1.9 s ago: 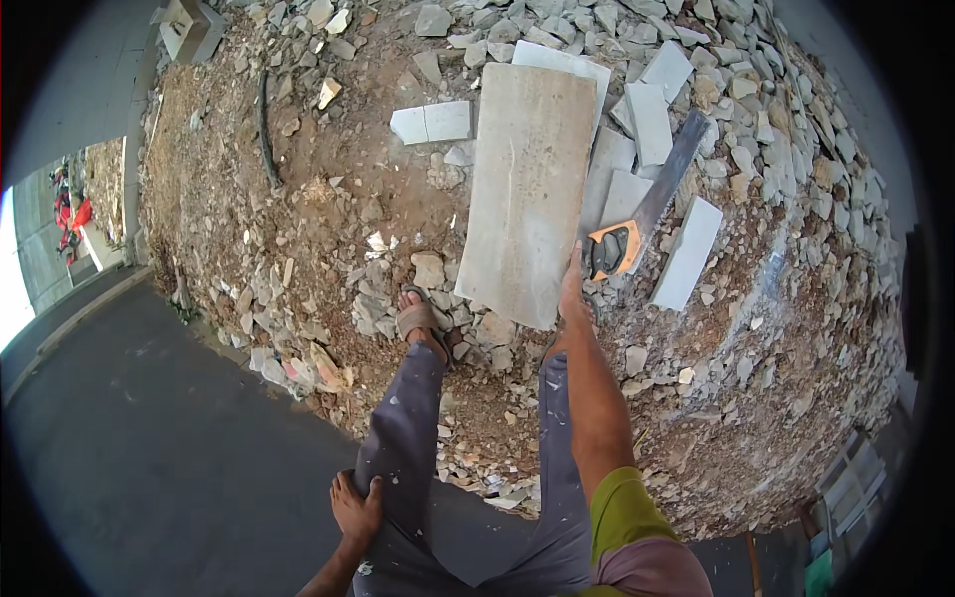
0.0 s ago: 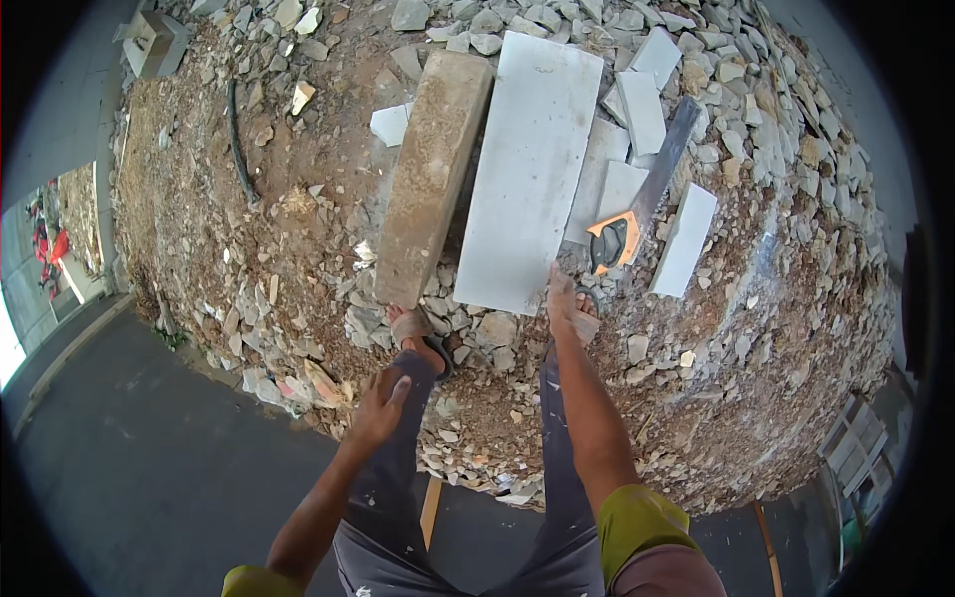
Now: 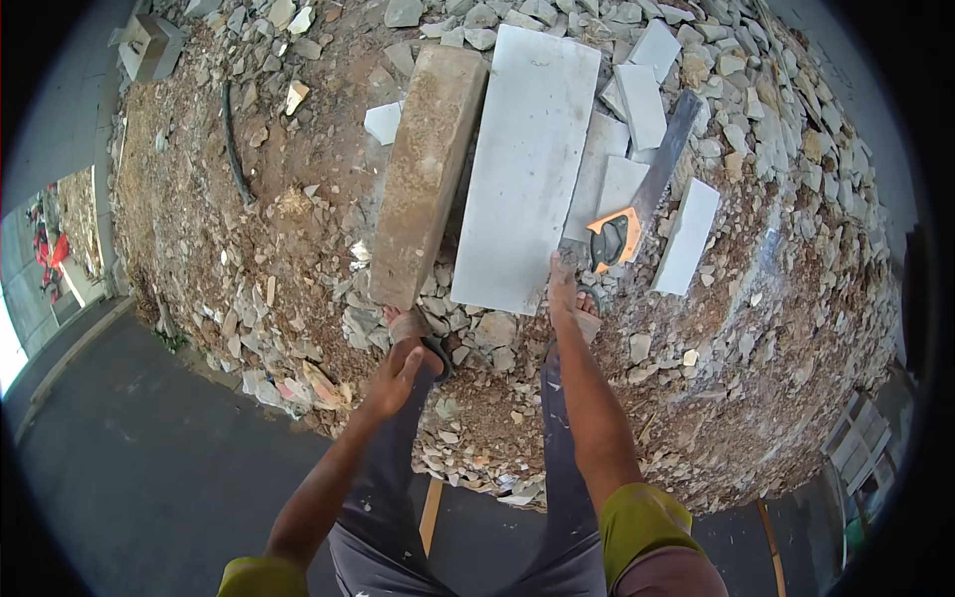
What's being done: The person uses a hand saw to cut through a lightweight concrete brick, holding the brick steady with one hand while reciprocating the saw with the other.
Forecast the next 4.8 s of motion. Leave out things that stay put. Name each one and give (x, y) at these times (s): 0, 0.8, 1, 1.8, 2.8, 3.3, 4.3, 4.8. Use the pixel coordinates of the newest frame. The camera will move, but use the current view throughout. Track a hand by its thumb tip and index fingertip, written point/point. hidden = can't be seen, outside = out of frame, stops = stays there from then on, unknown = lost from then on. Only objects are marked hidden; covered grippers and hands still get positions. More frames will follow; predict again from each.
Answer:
large white concrete block: (527, 164) (513, 184) (521, 196) (518, 282) (433, 174) (427, 170) (426, 158) (422, 154)
left hand: (418, 356)/(409, 349) (457, 208)/(457, 213) (465, 233)/(466, 240) (435, 355)/(430, 315) (368, 240)/(343, 222) (353, 209)/(340, 208) (362, 183)/(344, 200) (360, 179)/(352, 208)
right hand: (553, 257)/(553, 270) (553, 230)/(538, 233) (571, 244)/(550, 248) (584, 365)/(565, 336) (439, 284)/(451, 270) (473, 170)/(508, 158) (496, 105)/(528, 106) (484, 92)/(526, 88)

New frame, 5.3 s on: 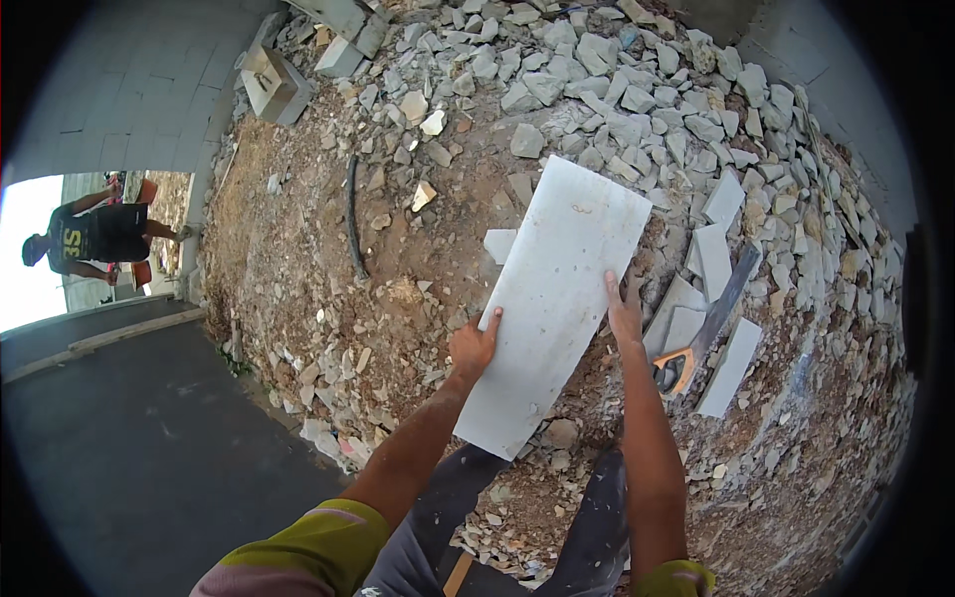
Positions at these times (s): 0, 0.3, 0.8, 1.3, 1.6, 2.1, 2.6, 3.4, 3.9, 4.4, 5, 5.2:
narrow white block offcut: (730, 369) (730, 369) (730, 369) (721, 384) (728, 372) (665, 285) (642, 275) (640, 279) (632, 273) stops
left hand: (500, 311)/(483, 314) (484, 309)/(456, 298) (473, 301)/(444, 295) (487, 298)/(451, 282) (542, 293)/(493, 263) (560, 304)/(514, 278) (575, 319)/(533, 284) (568, 226)/(526, 200) (564, 200)/(523, 182) stops
right hand: (610, 274)/(628, 269) (626, 398)/(620, 397) (714, 388)/(727, 397) (694, 396)/(701, 398) (684, 395)/(699, 396) (619, 323)/(638, 334) (604, 322)/(630, 329) (596, 324)/(625, 317) (577, 328)/(617, 309) (573, 327)/(613, 308) (579, 322)/(617, 308) (587, 315)/(627, 307)

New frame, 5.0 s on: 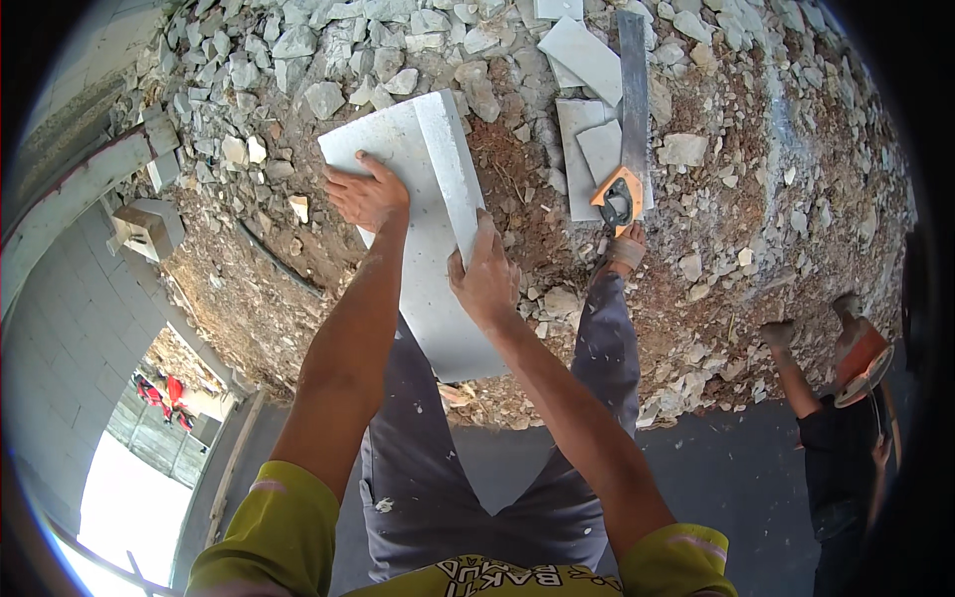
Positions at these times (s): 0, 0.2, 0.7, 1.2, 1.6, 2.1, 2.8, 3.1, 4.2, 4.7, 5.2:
narrow white block offcut: (455, 182) (456, 184) (461, 195) (461, 195) (461, 195) (461, 195) (475, 197) (466, 189) (448, 180) stops
hand saw with orange handle: (633, 142) (633, 142) (633, 142) (630, 146) (638, 153) (669, 251) (576, 398) (590, 381) (630, 369) (614, 353) (524, 294)
left hand: (361, 152)/(325, 170) (362, 151)/(327, 169) (353, 152)/(317, 170) (346, 151)/(309, 171) (352, 150)/(317, 168) (371, 142)/(333, 156) (487, 186)/(427, 160) (513, 189)/(440, 163) (454, 157)/(416, 152) (452, 158)/(412, 154) (429, 135)/(420, 139)
right hand: (455, 256)/(485, 212) (451, 252)/(489, 210) (531, 201)/(547, 194) (606, 206)/(619, 186) (603, 213)/(616, 196) (652, 311)/(648, 320) (560, 434)/(557, 441) (568, 420)/(567, 426) (589, 405)/(584, 411) (568, 402)/(569, 403) (512, 367)/(519, 349)

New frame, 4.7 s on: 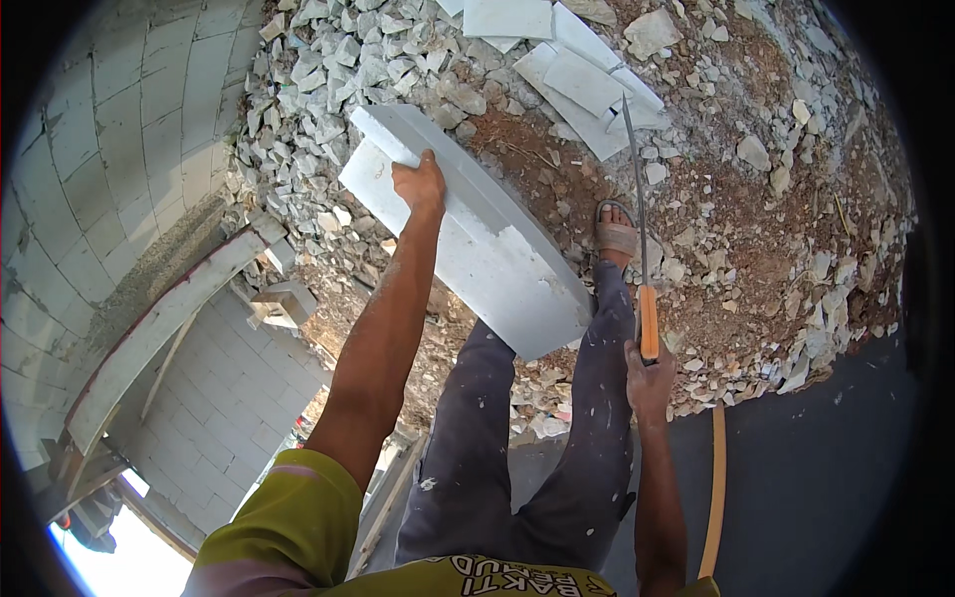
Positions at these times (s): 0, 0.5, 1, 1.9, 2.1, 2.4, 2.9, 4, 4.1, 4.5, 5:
hand saw with orange handle: (645, 257) (507, 224) (489, 218) (535, 207) (558, 201) (577, 198) (614, 275) (606, 167) (607, 168) (611, 173) (619, 230)
left hand: (430, 151)/(407, 164) (391, 142)/(408, 150) (387, 143)/(402, 147) (427, 140)/(410, 152) (431, 136)/(412, 151) (440, 136)/(418, 150) (416, 113)/(366, 120) (434, 204)/(466, 189) (433, 203)/(465, 188) (437, 203)/(467, 186) (449, 191)/(453, 154)
right hand: (633, 343)/(638, 345) (550, 312)/(556, 293) (537, 314)/(540, 298) (557, 287)/(562, 284) (574, 287)/(579, 284) (593, 290)/(598, 293) (614, 371)/(627, 363) (604, 241)/(611, 219) (603, 244)/(611, 220) (607, 250)/(617, 226) (611, 306)/(621, 303)

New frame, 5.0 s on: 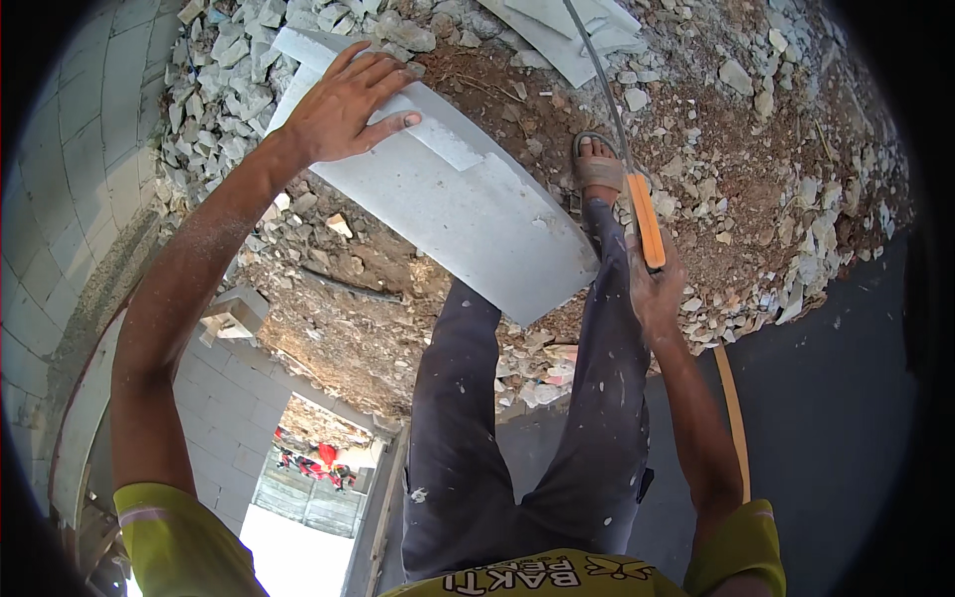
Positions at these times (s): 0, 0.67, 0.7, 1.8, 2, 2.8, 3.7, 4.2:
narrow white block offcut: (384, 97) (409, 66) (420, 63) stops
hand saw with orange handle: (627, 149) (587, 306) (578, 294) (429, 165) (426, 164) (450, 160) (498, 201) (533, 235)
left hand: (410, 115)/(411, 71) (346, 7)/outside (352, 11)/outside (364, 40)/(357, 7) (361, 43)/(353, 10) (362, 48)/(358, 17) (369, 49)/(369, 19) (373, 50)/(376, 20)
right hand: (631, 239)/(640, 236) (637, 511)/(654, 511) (629, 491)/(645, 493) (493, 280)/(507, 289) (491, 282)/(502, 287) (519, 279)/(524, 282) (558, 332)/(562, 335) (586, 369)/(588, 376)

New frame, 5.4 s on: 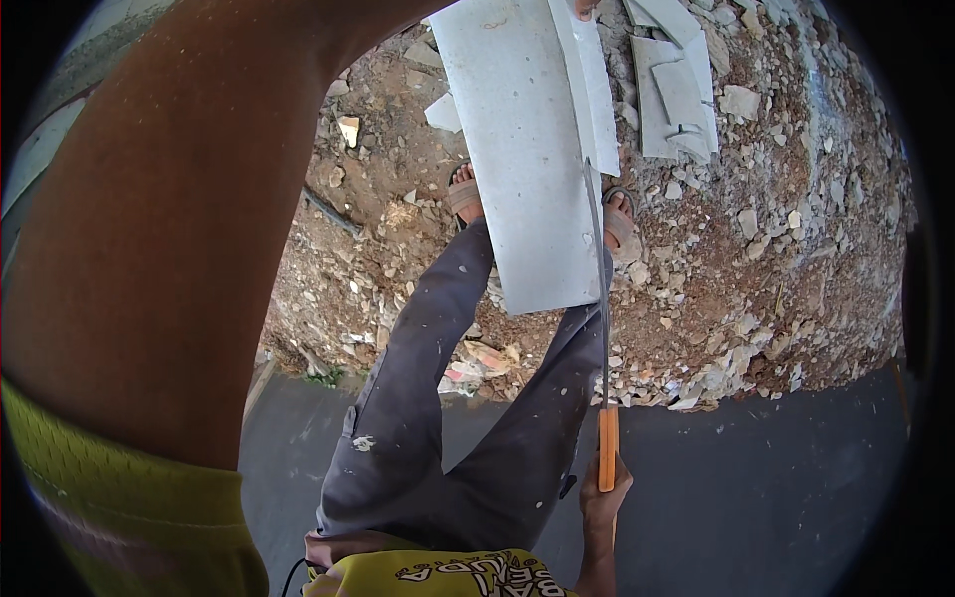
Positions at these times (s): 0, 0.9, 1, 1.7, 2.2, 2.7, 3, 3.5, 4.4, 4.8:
narrow white block offcut: (594, 75) (591, 99) (600, 111) (608, 226) (606, 227) (606, 228) (606, 229) (556, 298) (436, 287) (478, 302)
hand saw with orange handle: (606, 358) (618, 439) (617, 436) (602, 445) (574, 435) (584, 434) (583, 432) (587, 423) (560, 301) (601, 340)
left hand: (584, 30)/(594, 15) (594, 80)/(597, 76) (599, 94)/(600, 87) (611, 253)/(607, 249) (616, 256)/(609, 252) (615, 257)/(608, 252) (616, 256)/(609, 251) (556, 324)/(554, 320) (435, 305)/(451, 289) (479, 320)/(493, 305)
right hand: (597, 461)/(598, 469) (578, 518)/(568, 523) (582, 511)/(573, 515) (579, 491)/(572, 500) (557, 485)/(552, 493) (567, 482)/(564, 494) (568, 480)/(564, 492) (565, 470)/(559, 478) (563, 368)/(567, 366) (578, 402)/(579, 402)

